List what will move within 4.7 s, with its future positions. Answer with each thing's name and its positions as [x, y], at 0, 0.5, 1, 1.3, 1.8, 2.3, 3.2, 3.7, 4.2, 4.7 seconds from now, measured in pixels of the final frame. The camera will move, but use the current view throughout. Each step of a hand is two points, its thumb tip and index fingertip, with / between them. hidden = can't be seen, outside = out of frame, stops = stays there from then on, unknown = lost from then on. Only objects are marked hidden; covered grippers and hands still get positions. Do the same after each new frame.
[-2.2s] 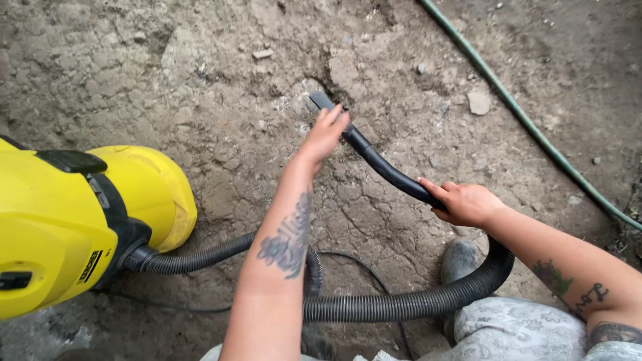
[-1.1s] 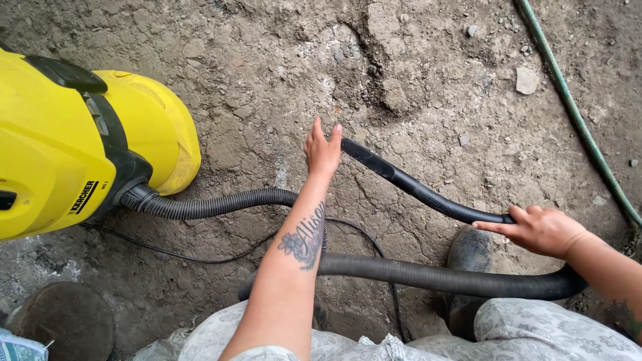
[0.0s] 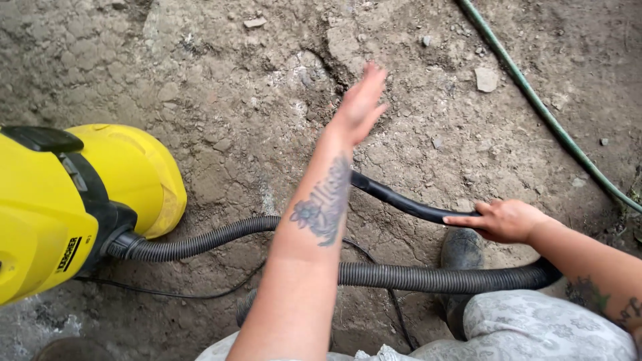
black vacuum hose with crevice nozzle: [413, 209] [440, 198] [426, 186] [412, 185] [388, 172] [401, 187] [390, 205] [406, 206] [395, 215] [393, 213]
left hand: [369, 66]/[381, 68] [312, 144]/[302, 133] [313, 169]/[305, 151] [306, 228]/[297, 200] [304, 235]/[292, 204] [294, 203]/[277, 175] [269, 170]/[271, 169] [247, 173]/[240, 157] [279, 183]/[280, 183] [236, 199]/[231, 171]
right hand: [479, 231]/[446, 220] [490, 235]/[465, 214] [473, 219]/[447, 199] [457, 218]/[432, 198] [430, 196]/[404, 180] [450, 210]/[422, 198] [464, 207]/[428, 215] [474, 210]/[436, 217] [466, 215]/[431, 223] [458, 222]/[427, 219]

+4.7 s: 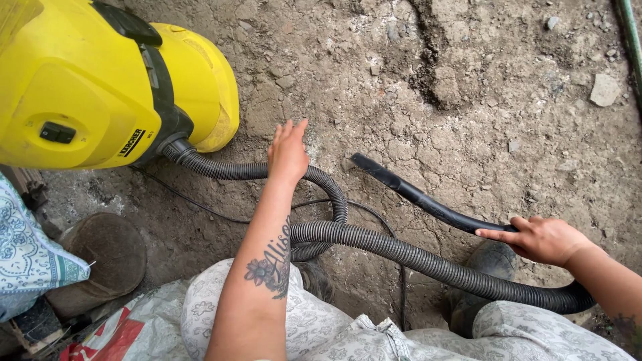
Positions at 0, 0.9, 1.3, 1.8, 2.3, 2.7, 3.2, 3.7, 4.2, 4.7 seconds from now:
black vacuum hose with crevice nozzle: [443, 214] [400, 187] [383, 178] [422, 194] [459, 208] [456, 204] [456, 187] [456, 183] [454, 176] [439, 197]
left hand: [300, 147]/[303, 118] [288, 184]/[296, 156] [293, 184]/[299, 155] [325, 188]/[330, 160] [355, 192]/[360, 167] [366, 193]/[371, 168] [366, 194]/[371, 167] [364, 193]/[367, 167] [363, 194]/[367, 168] [346, 144]/[330, 115]
right hand: [513, 247]/[480, 232] [443, 218]/[418, 200] [428, 208]/[402, 192] [465, 229]/[440, 209] [502, 258]/[477, 228] [495, 253]/[472, 225] [488, 228]/[466, 201] [487, 224]/[466, 198] [485, 215]/[463, 188] [499, 230]/[467, 218]

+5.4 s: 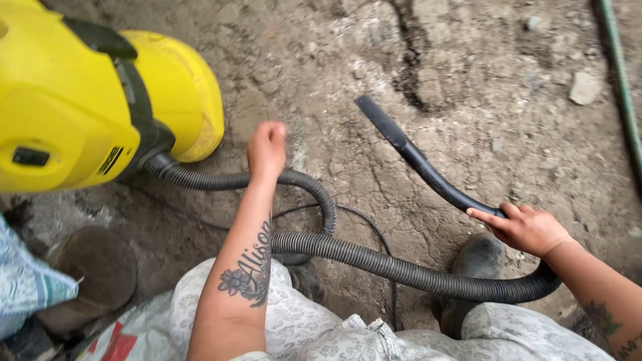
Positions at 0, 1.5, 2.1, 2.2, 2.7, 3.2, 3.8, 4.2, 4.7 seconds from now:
black vacuum hose with crevice nozzle: [443, 189] [457, 196] [445, 170] [444, 165] [421, 198] [411, 222] [433, 187] [433, 181] [460, 188]
left hand: [281, 128]/[281, 128] [349, 201]/[349, 179] [347, 203]/[348, 181] [347, 205]/[348, 182] [323, 173]/[307, 144] [306, 143]/[297, 162] [316, 125]/[314, 143] outside [366, 98]/[355, 88]
right hand: [496, 231]/[470, 211] [495, 243]/[475, 215] [479, 216]/[457, 186] [479, 208]/[457, 179] [477, 230]/[448, 213] [485, 230]/[445, 234] [487, 227]/[459, 208] [481, 222]/[455, 202] [502, 235]/[480, 208]

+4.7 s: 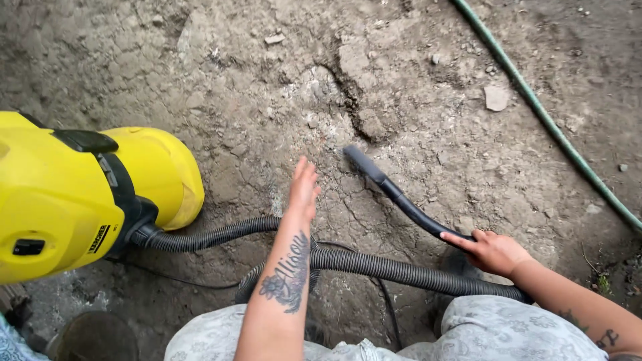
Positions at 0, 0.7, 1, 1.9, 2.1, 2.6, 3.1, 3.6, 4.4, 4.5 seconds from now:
black vacuum hose with crevice nozzle: [421, 220] [420, 209] [416, 213] [367, 222] [364, 227] [363, 227] [357, 223] [350, 218] [349, 236] [350, 236]
left hand: [312, 164]/[303, 155] [331, 179]/[322, 169] [343, 172]/[326, 168] [373, 200]/[349, 178] [367, 198]/[344, 177] [362, 190]/[340, 173] [352, 185]/[330, 171] [342, 171]/[321, 157] [353, 196]/[336, 171] [353, 196]/[337, 172]
right hand: [471, 255]/[443, 235] [471, 241]/[439, 223] [467, 251]/[435, 227] [379, 270]/[370, 235] [370, 265]/[362, 232] [368, 259]/[359, 227] [365, 253]/[350, 221] [352, 244]/[348, 205] [345, 271]/[347, 261] [346, 270]/[348, 261]

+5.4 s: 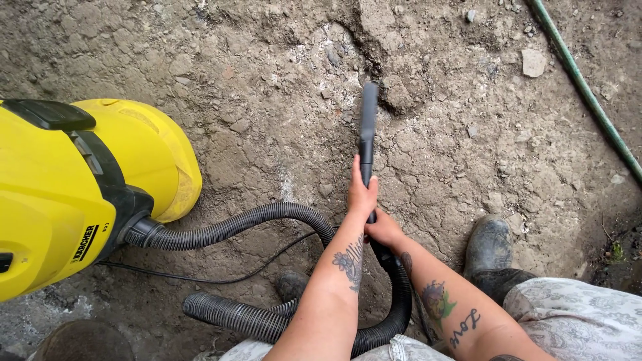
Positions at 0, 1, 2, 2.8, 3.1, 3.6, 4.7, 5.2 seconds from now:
black vacuum hose with crevice nozzle: [370, 209] [376, 213] [379, 194] [394, 169] [383, 164] [372, 196] [402, 208] [395, 210]
left hand: [376, 179]/[358, 155] [336, 104]/[339, 98] [372, 148]/[338, 143] [383, 140]/[367, 129] [358, 173]/[346, 136] [340, 225]/[334, 193] [349, 226]/[344, 193] [342, 224]/[338, 193]
right hand: [359, 226]/[364, 217] [385, 247]/[392, 232] [376, 228]/[386, 218] [393, 210]/[409, 168] [383, 200]/[396, 156] [379, 237]/[389, 192] [398, 249]/[415, 201] [391, 251]/[414, 201]

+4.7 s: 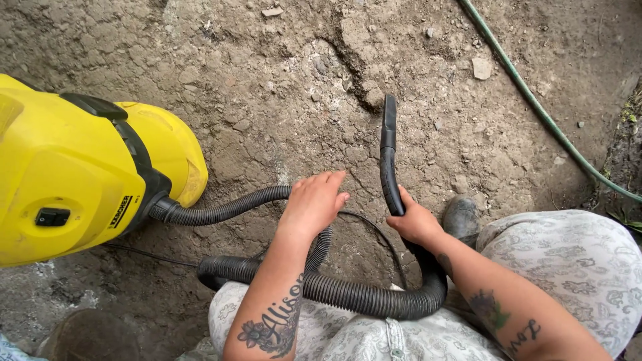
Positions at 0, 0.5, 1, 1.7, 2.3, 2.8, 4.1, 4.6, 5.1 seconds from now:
black vacuum hose with crevice nozzle: [390, 189] [385, 193] [387, 196] [353, 205] [387, 172] [387, 168] [341, 192] [366, 169] [375, 169]
brown clod of dirt: [374, 96] [374, 96] [374, 96] [374, 96] [374, 96] [374, 96] [374, 96] [251, 116] hidden
left hand: [350, 196]/[342, 171] [343, 196]/[337, 173] [348, 197]/[342, 174] [342, 199]/[336, 178] [345, 200]/[337, 178] [346, 208]/[341, 186] [317, 187]/[311, 196] [270, 123]/[254, 97] [284, 91]/[282, 81]
right hand: [390, 222]/[400, 182] [384, 228]/[399, 185] [384, 231]/[401, 187] [371, 246]/[365, 197] [392, 207]/[401, 167] [388, 205]/[398, 159] [355, 224]/[356, 191] [372, 197]/[383, 187] [374, 193]/[384, 183]

